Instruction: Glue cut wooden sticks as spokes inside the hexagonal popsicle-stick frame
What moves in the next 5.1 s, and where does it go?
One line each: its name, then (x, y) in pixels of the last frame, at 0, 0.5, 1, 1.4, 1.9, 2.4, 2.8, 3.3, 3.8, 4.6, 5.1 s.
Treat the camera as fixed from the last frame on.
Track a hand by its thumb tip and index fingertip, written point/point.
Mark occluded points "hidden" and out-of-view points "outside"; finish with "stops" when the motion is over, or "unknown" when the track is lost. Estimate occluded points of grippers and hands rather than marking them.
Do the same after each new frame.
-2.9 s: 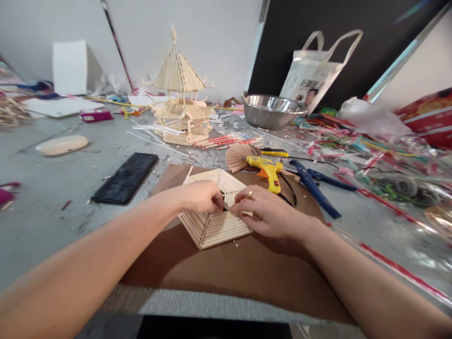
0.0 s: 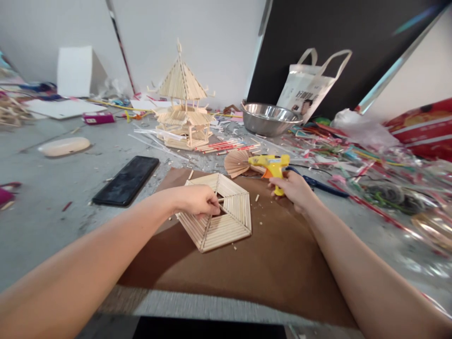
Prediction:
yellow hot glue gun: (273, 167) (285, 164) (266, 196) (263, 199) (264, 197) (263, 198) (265, 195) (249, 207) (247, 208) (283, 167) (261, 169)
left hand: (219, 214)/(215, 218) (219, 216)/(215, 219) (219, 211)/(216, 217) (218, 214)/(214, 218) (218, 215)/(213, 220) (214, 217)/(216, 219) (215, 217)/(217, 218) (217, 208)/(217, 210) (219, 208)/(216, 211) (205, 180)/(202, 180) (204, 180)/(201, 181)
right hand: (270, 179)/(272, 180) (279, 184)/(271, 174) (264, 208)/(262, 205) (262, 213)/(257, 211) (261, 212)/(259, 210) (261, 211)/(259, 210) (262, 209)/(260, 206) (248, 224)/(242, 219) (247, 225)/(238, 217) (279, 168)/(279, 170) (263, 176)/(263, 174)

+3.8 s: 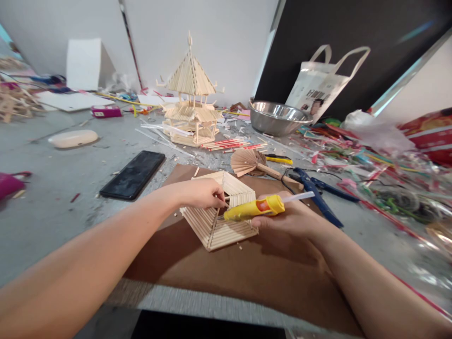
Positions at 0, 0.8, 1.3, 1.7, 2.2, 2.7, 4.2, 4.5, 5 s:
yellow hot glue gun: (256, 208) (294, 168) (270, 168) stops
short wooden stick: (197, 172) hidden hidden hidden (196, 170) (195, 170) (228, 201) stops
left hand: (225, 206)/(222, 209) (211, 177)/(207, 178) (210, 177)/(206, 179) (206, 173)/(204, 176) (197, 165)/(189, 168) (195, 170)/(190, 173) (228, 213)/(222, 212) stops
right hand: (254, 225)/(244, 217) (289, 169)/(287, 171) (271, 176)/(270, 173) (267, 196)/(260, 196) (265, 199)/(262, 202) (264, 198)/(260, 199) (260, 199)/(257, 200) stops

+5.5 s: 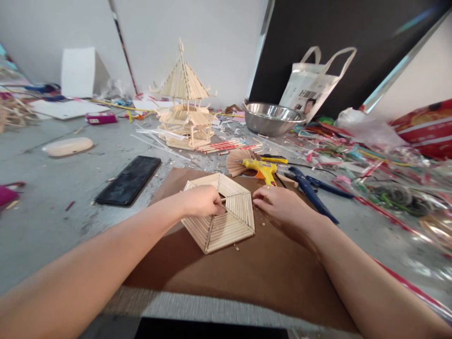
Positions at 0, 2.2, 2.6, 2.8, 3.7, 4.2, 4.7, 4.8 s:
yellow hot glue gun: (263, 169) (263, 169) (263, 169) (263, 169) (276, 164) (279, 173) (278, 178) (278, 178)
blue-handled cutter: (309, 191) hidden (330, 169) (320, 179) (326, 190) stops
short wooden stick: (223, 202) (220, 176) (221, 176) (220, 176) (213, 163) (218, 167) stops
left hand: (224, 212)/(217, 216) (223, 179)/(221, 181) (222, 181)/(221, 182) (221, 180)/(220, 181) (216, 168)/(213, 171) (220, 167)/(216, 174) stops

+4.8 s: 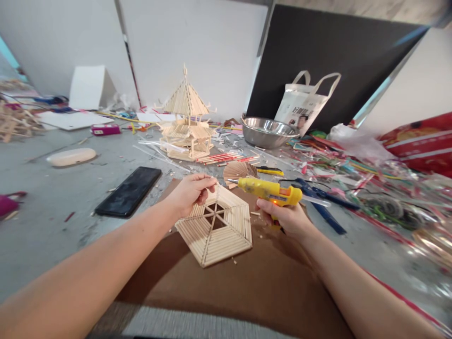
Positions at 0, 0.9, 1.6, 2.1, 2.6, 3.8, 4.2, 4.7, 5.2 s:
left hand: (216, 181)/(215, 187) (217, 178)/(213, 185) (217, 178)/(213, 186) (218, 180)/(215, 187) (219, 180)/(215, 187) (221, 190)/(220, 192) stops
right hand: (257, 201)/(260, 207) (253, 207)/(251, 199) (252, 209)/(247, 196) (252, 209)/(247, 198) (251, 210)/(246, 197) (254, 202)/(263, 211) (251, 206)/(256, 207) (251, 205)/(251, 204) (251, 205)/(253, 204)

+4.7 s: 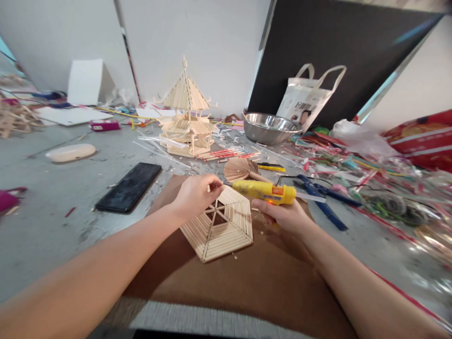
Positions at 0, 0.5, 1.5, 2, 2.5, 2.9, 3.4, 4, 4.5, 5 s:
yellow hot glue gun: (266, 192) (267, 192) (272, 179) (271, 178) (268, 179) (268, 180) stops
short wooden stick: (221, 186) (221, 185) (227, 194) (225, 193) (221, 212) (222, 215) (223, 218) (223, 219) stops
left hand: (222, 189)/(221, 189) (221, 188)/(220, 189) (229, 195)/(227, 195) (228, 194)/(226, 194) (221, 217)/(218, 217) (223, 219)/(219, 217) (225, 220)/(220, 222) (224, 223)/(220, 223) (225, 222)/(220, 222) (221, 223)/(219, 224)
right hand: (252, 201)/(253, 200) (253, 201)/(254, 201) (272, 176)/(263, 183) (271, 181)/(260, 182) (267, 183)/(256, 184) (265, 185)/(254, 185) stops

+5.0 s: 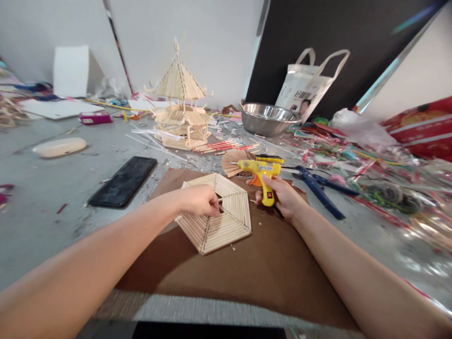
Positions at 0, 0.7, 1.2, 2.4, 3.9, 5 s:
yellow hot glue gun: (263, 173) (264, 174) (263, 174) (263, 174) (254, 169) (256, 169)
left hand: (219, 216)/(216, 217) (220, 215)/(217, 215) (215, 215)/(217, 216) (216, 217)/(217, 215) (203, 180)/(199, 184) (209, 179)/(207, 183)
right hand: (262, 178)/(251, 180) (262, 178)/(253, 175) (262, 178)/(252, 180) (261, 178)/(252, 180) (254, 180)/(253, 173) (258, 198)/(251, 194)

